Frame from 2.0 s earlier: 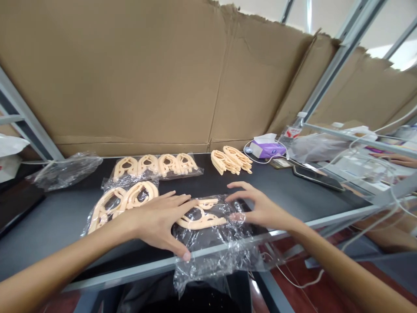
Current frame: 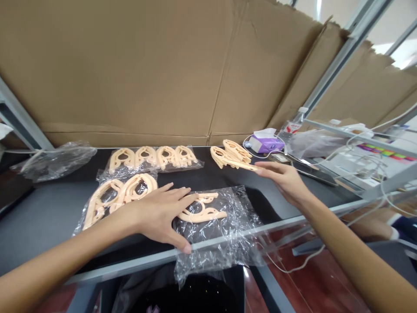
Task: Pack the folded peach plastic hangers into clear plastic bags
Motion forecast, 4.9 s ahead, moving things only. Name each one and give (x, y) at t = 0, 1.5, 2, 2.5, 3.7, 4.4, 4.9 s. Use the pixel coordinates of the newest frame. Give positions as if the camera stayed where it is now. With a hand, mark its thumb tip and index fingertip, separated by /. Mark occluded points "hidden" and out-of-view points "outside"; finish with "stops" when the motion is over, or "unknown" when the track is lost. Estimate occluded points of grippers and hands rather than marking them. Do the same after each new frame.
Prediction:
clear plastic bag: (214, 231) hidden (200, 212) (194, 215) (199, 212) stops
folded peach hanger: (197, 208) hidden (188, 192) stops
folded peach hanger: (231, 160) (222, 216) (214, 217) (192, 223) stops
folded peach hanger: hidden (224, 158) (224, 158) (224, 158) (223, 156) (225, 161) (252, 187)
right hand: (255, 171)/(254, 166) (238, 203)/(234, 200) (228, 203)/(229, 203) (209, 210)/(213, 209) (223, 163)/(225, 163) (224, 172)/(231, 163) (270, 198)/(266, 190)

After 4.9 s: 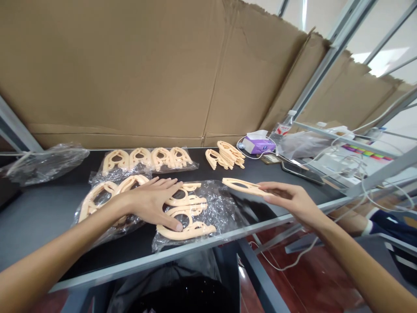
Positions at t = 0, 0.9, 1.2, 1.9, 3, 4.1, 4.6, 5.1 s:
folded peach hanger: (185, 223) (185, 223) (185, 224) (184, 223) (184, 223) (183, 223) (184, 224) (176, 225)
folded peach hanger: (244, 187) (191, 194) (188, 194) (181, 199) (182, 197) (182, 197) (181, 198) (179, 201)
folded peach hanger: (220, 159) (220, 159) (220, 159) (219, 159) (231, 186) (246, 206) (235, 198) (205, 210)
right hand: (262, 197)/(258, 190) (212, 202)/(209, 186) (215, 197)/(213, 197) (215, 162)/(218, 163) (230, 189)/(231, 175) (259, 217)/(254, 197) (249, 209)/(252, 193) (225, 222)/(226, 201)

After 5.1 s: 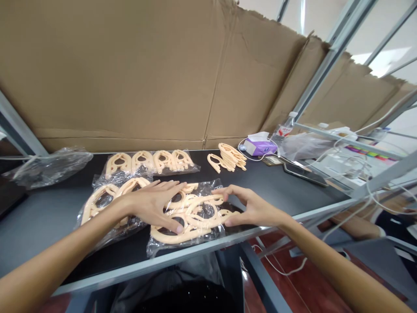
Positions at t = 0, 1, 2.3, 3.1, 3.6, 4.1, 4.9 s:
clear plastic bag: (189, 217) (190, 217) (189, 219) (193, 210) (194, 211) (193, 211) (195, 214)
folded peach hanger: (178, 228) (176, 228) (175, 229) (186, 224) (190, 222) (191, 222) (197, 223)
folded peach hanger: (207, 212) (211, 214) (207, 215) (196, 211) (196, 212) (191, 208) (191, 211)
left hand: (182, 231)/(183, 182) (182, 234)/(183, 183) (181, 232)/(187, 183) (186, 250)/(193, 186) (190, 247)/(195, 191) (187, 247)/(198, 194) (180, 246)/(193, 203)
right hand: (228, 225)/(228, 204) (231, 229)/(224, 201) (229, 226)/(237, 203) (218, 215)/(213, 193) (217, 200)/(210, 185) (212, 204)/(209, 191) (215, 198)/(214, 197)

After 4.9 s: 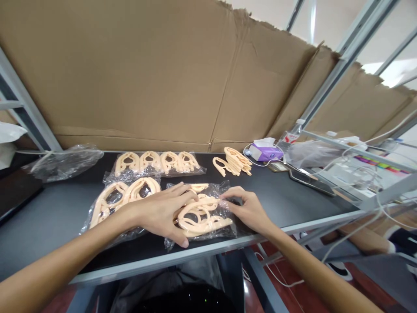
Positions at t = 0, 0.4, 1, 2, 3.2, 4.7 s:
folded peach hanger: (202, 224) (198, 227) (194, 224) stops
folded peach hanger: (222, 166) (222, 166) (222, 166) (244, 193) (202, 197) hidden
left hand: (186, 245)/(199, 204) (181, 249)/(203, 206) (188, 247)/(201, 204) (190, 244)/(200, 201) (191, 214)/(196, 186) (225, 199)/(225, 188)
right hand: (221, 201)/(219, 200) (217, 206)/(218, 202) (223, 169)/(219, 168) (249, 203)/(249, 193) (220, 207)/(218, 186) (246, 215)/(240, 203)

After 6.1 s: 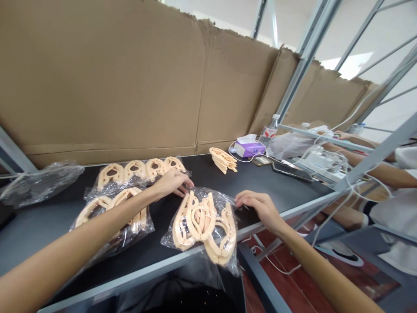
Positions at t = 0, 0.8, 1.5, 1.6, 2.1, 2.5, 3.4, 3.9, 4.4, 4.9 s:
clear plastic bag: (203, 226) (203, 225) (196, 215) (190, 216) (177, 210) (179, 206) stops
folded peach hanger: (184, 223) (184, 222) (199, 198) (193, 197) hidden hidden hidden hidden hidden hidden
folded peach hanger: (222, 237) (221, 235) (187, 221) (173, 222) hidden hidden hidden hidden hidden hidden
folded peach hanger: (202, 217) (202, 217) (198, 205) (189, 206) hidden hidden hidden hidden hidden hidden
clear plastic bag: (43, 183) (43, 183) (43, 183) (43, 183) (43, 183) (43, 183) (43, 183) (52, 181) (62, 158) (187, 157)
left hand: (193, 181)/(193, 187) (195, 189)/(197, 184) (120, 245)/(132, 218) (122, 245)/(134, 219) (119, 240)/(132, 213) (117, 239)/(129, 208) (127, 217)/(128, 191) (67, 185)/(60, 176) (53, 152)/(50, 154) (172, 157)/(173, 159)
right hand: (240, 198)/(238, 209) (216, 202)/(213, 195) (216, 224)/(223, 235) (212, 238)/(222, 248) (183, 226)/(178, 213) (216, 163)/(218, 160) (214, 166)/(223, 155) (216, 167)/(222, 157) (219, 153)/(225, 147) (201, 162)/(208, 138)

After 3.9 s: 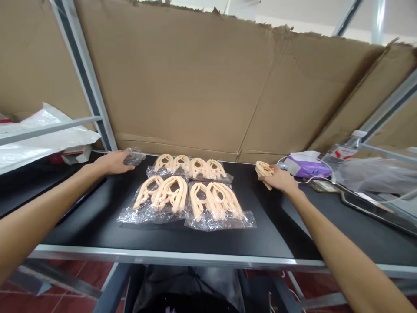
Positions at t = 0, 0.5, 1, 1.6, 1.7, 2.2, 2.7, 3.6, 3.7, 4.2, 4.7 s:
clear plastic bag: (129, 158) (139, 143) (240, 161) (243, 164) (245, 170) (233, 171) (233, 174) (257, 205) (262, 214) (260, 208) (266, 212)
left hand: (137, 163)/(133, 156) (136, 137)/(133, 138) (226, 158)/(225, 160) (220, 163)/(227, 153) (227, 170)/(230, 158) (216, 162)/(217, 162) (223, 168)/(225, 168) (242, 231)/(263, 186) (247, 234)/(270, 201) (254, 229)/(266, 209) (267, 237)/(271, 216)
right hand: (260, 177)/(269, 168) (268, 163)/(277, 158) (249, 169)/(264, 146) (256, 165)/(258, 161) (252, 168)/(255, 164) (266, 160)/(267, 151) (242, 175)/(237, 170) (260, 185)/(258, 182) (271, 198)/(267, 191) (312, 180)/(305, 177) (277, 194)/(277, 197)

